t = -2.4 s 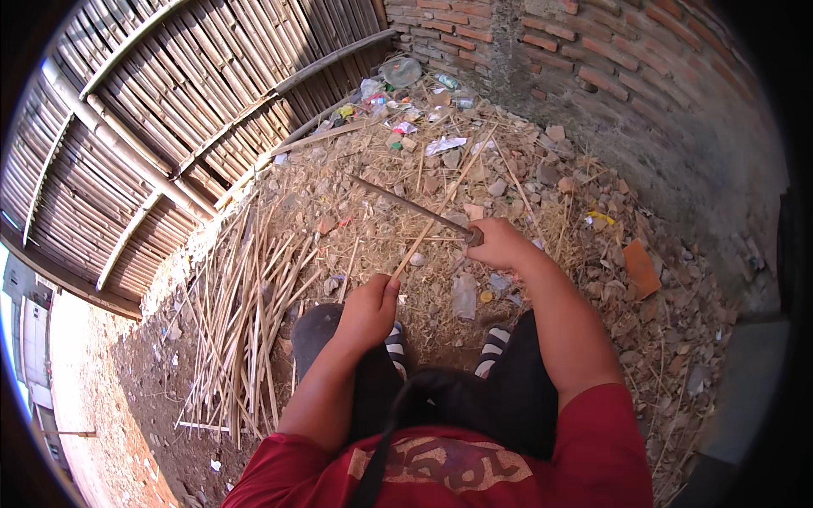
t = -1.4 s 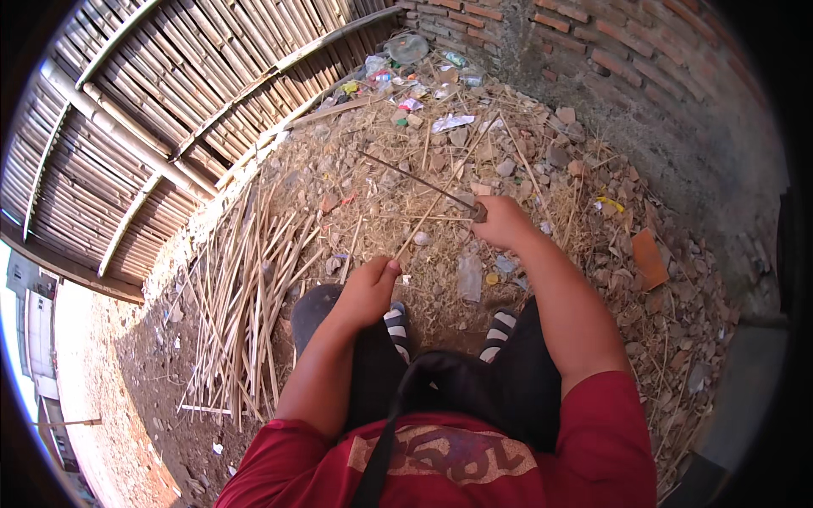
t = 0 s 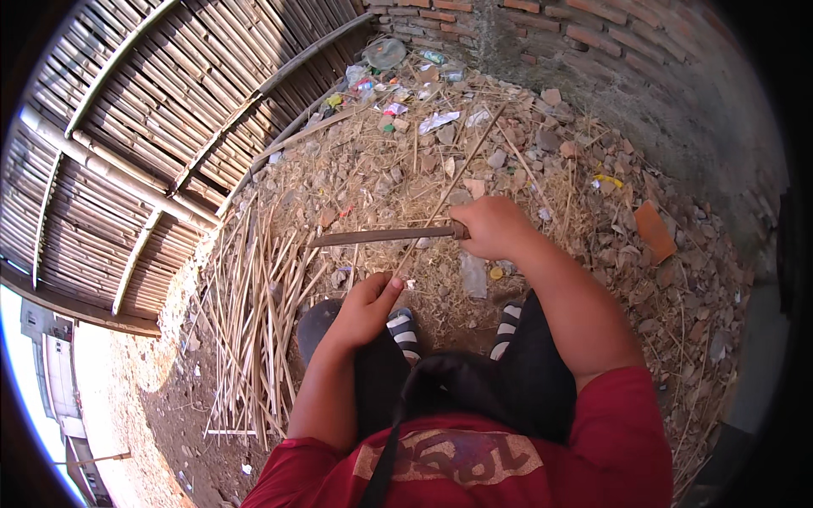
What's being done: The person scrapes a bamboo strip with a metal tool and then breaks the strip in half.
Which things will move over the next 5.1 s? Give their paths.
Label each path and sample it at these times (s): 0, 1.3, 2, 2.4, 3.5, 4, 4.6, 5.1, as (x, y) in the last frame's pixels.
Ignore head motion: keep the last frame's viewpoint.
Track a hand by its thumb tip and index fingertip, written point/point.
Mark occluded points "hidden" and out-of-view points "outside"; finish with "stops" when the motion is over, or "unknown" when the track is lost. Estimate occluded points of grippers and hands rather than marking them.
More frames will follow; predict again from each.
long metal knife: (391, 235) (387, 208) (414, 172) (402, 184) (373, 247) (400, 188) (377, 215) (388, 226)
thin bamboo strip: (438, 210) (418, 200) (425, 205) (425, 205) (423, 201) (421, 206) (418, 203) (429, 203)
left hand: (397, 281)/(398, 290) (396, 297)/(384, 300) (403, 303)/(387, 299) (401, 303)/(386, 302) (397, 306)/(382, 299) (399, 309)/(382, 300) stops
right hand: (468, 238)/(467, 227) (458, 232)/(461, 222) (467, 214)/(471, 203) (459, 222)/(466, 211) (447, 244)/(447, 231) (458, 227)/(460, 215) (450, 235)/(449, 222) (459, 229)/(462, 216)

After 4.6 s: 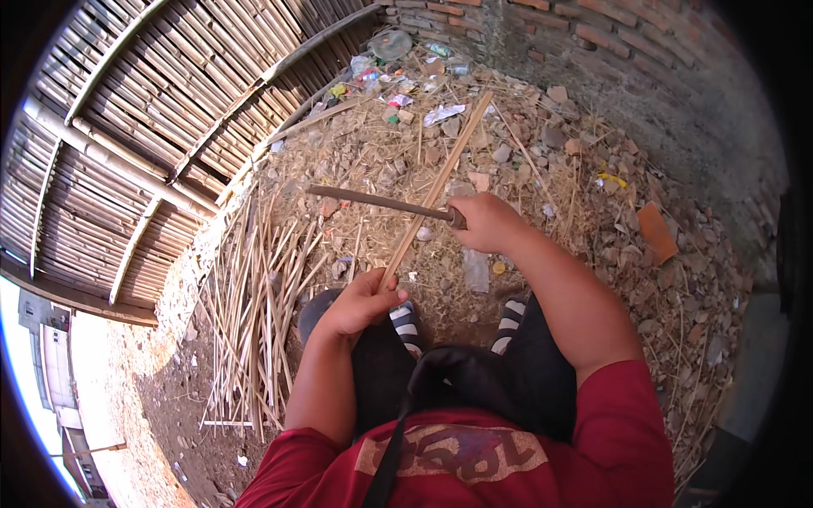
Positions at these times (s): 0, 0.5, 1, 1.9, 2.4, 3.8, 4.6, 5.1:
long metal knife: (389, 203) (399, 215) (395, 222) (404, 204) (400, 232) (422, 182) (425, 180) (416, 184)
left hand: (410, 299)/(391, 289) (409, 305)/(392, 293) (415, 294)/(399, 294) (419, 289)/(392, 288) stops
right hand: (462, 228)/(461, 214) (471, 221)/(475, 209) (470, 231)/(471, 218) (468, 239)/(469, 227) (472, 251)/(476, 234) (479, 225)/(478, 214) stops

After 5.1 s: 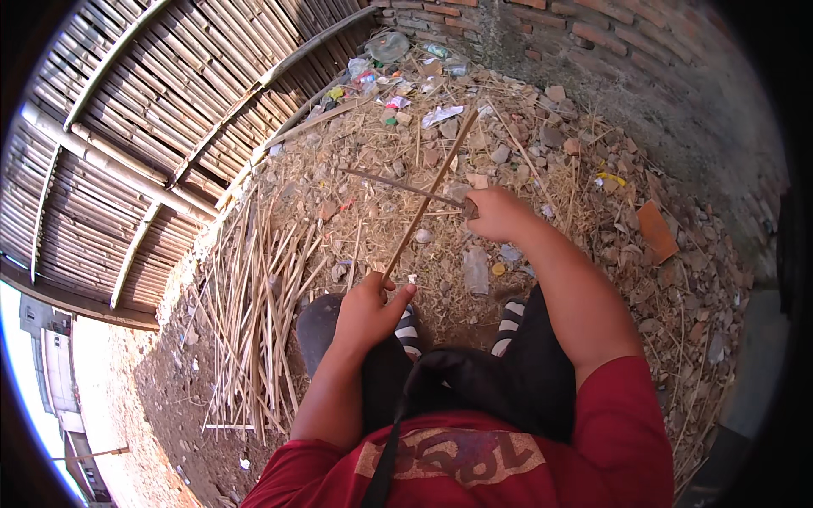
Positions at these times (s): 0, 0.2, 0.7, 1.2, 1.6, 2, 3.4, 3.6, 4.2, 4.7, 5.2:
long metal knife: (409, 188) (381, 256) (386, 235) (404, 203) (389, 224) (380, 241) (387, 238) (422, 181) (395, 213) (396, 216) (424, 159)
right hand: (472, 226)/(472, 219) (462, 244)/(460, 235) (465, 244)/(460, 235) (473, 231)/(470, 222) (468, 235)/(464, 227) (460, 244)/(456, 233) (462, 242)/(461, 231) (475, 223)/(473, 215) (470, 230)/(469, 219) (475, 231)/(474, 221) (478, 211)/(478, 204)

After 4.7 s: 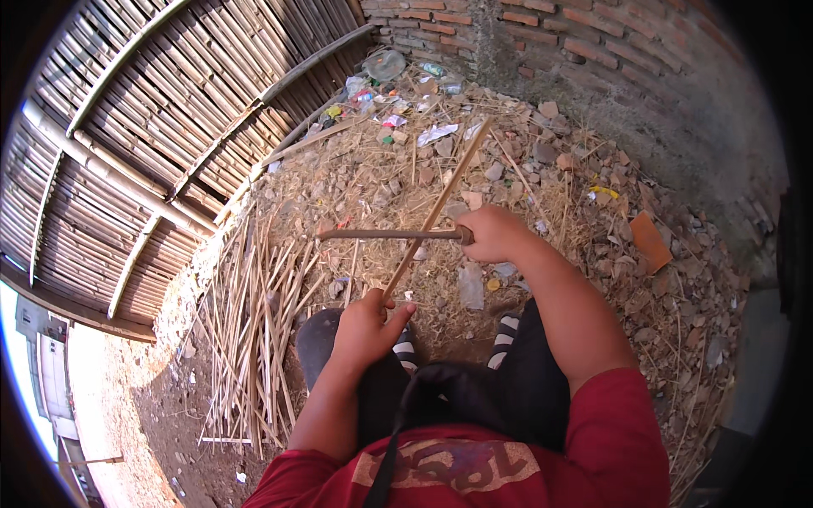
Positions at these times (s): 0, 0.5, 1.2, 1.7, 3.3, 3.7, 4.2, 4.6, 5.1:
long metal knife: (394, 234) (421, 178) (377, 221) (376, 261) (526, 114) (460, 121) (419, 161) (438, 156) (458, 150)
thin bamboo strip: (433, 213) (432, 216) (422, 197) (426, 199) (426, 193) (175, 165) (198, 169) (269, 172) (361, 249)
left hand: (408, 310)/(383, 310) (412, 310)/(385, 311) (375, 296)/(378, 313) (373, 302)/(376, 319) (362, 292)/(370, 309) (181, 195)/(205, 190) (216, 172)/(231, 157) (333, 188)/(342, 174) (324, 271)/(309, 264)
right hand: (470, 248)/(470, 238) (473, 228)/(473, 222) (459, 236)/(459, 223) (457, 242)/(456, 232) (520, 179)/(528, 178) (481, 199)/(489, 201) (451, 239)/(453, 232) (454, 234)/(445, 224) (458, 219)/(461, 219)

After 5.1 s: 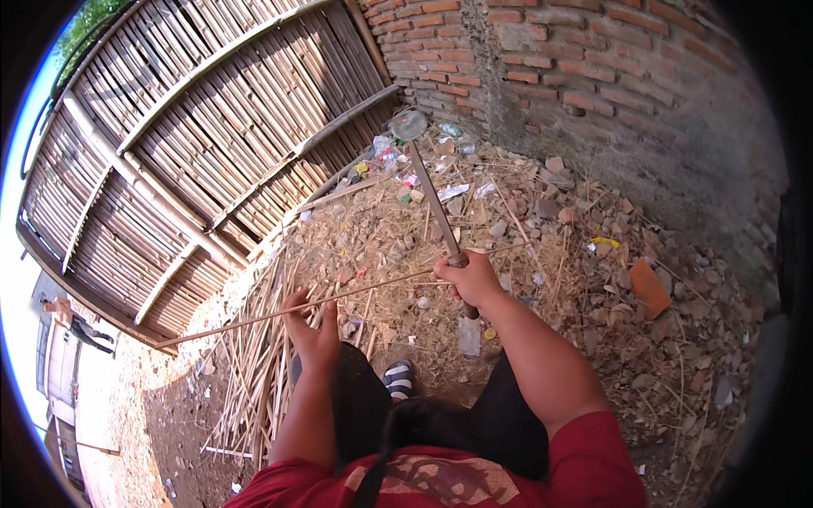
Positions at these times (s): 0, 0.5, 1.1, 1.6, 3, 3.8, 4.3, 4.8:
long metal knife: (438, 213) (418, 198) (353, 320) (360, 327) (375, 297) (366, 336) (371, 326) (369, 325)
thin bamboo strip: (356, 291) (366, 294) (376, 313) (371, 332) (387, 311) (383, 331) (390, 319) (392, 319)
left hand: (326, 305)/(316, 299) (295, 362)/(276, 348) (311, 399)/(307, 415) (313, 405)/(305, 422) (305, 405)/(299, 419) stops
right hand: (436, 271)/(441, 271) (424, 262)/(431, 262) (406, 331)/(412, 309) (418, 331)/(424, 319) (430, 318)/(436, 309) (425, 329)/(427, 317) (426, 331)/(433, 315) (428, 326)/(434, 310)

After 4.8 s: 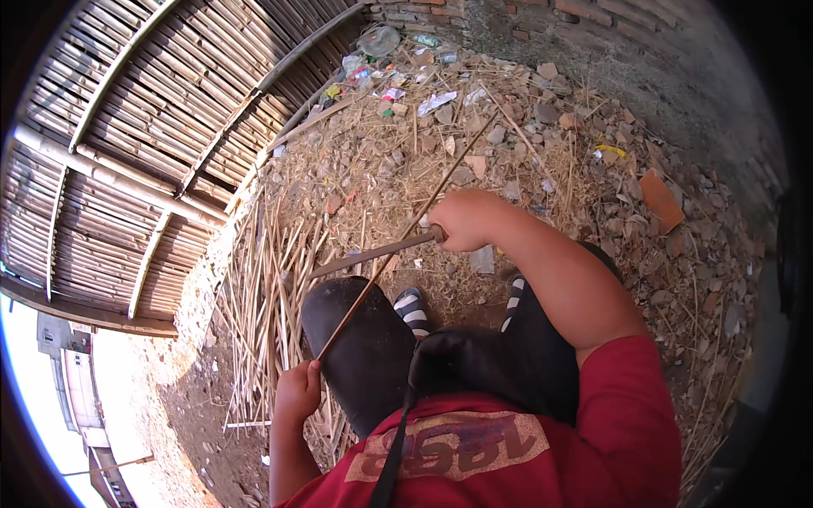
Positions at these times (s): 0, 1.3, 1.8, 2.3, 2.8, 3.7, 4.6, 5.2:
long metal knife: (377, 251) (427, 135) (373, 221) (369, 242) (372, 250) (371, 257) (393, 202) (374, 264)
thin bamboo strip: (401, 240) (389, 225) (372, 237) (388, 255) (395, 252) (393, 249) (381, 234) (378, 246)
left hand: (315, 359)/(313, 377) (312, 359)/(312, 377) (322, 366)/(315, 380) (329, 370)/(323, 383) (329, 368)/(324, 381) (327, 366)/(324, 380) (324, 362)/(325, 379) (331, 366)/(327, 378)
right hand: (449, 243)/(452, 224) (473, 188)/(480, 180) (441, 234)/(445, 221) (437, 252)/(444, 234) (443, 251)/(449, 235) (441, 259)/(446, 243) (457, 225)/(458, 215) (446, 255)/(451, 237)

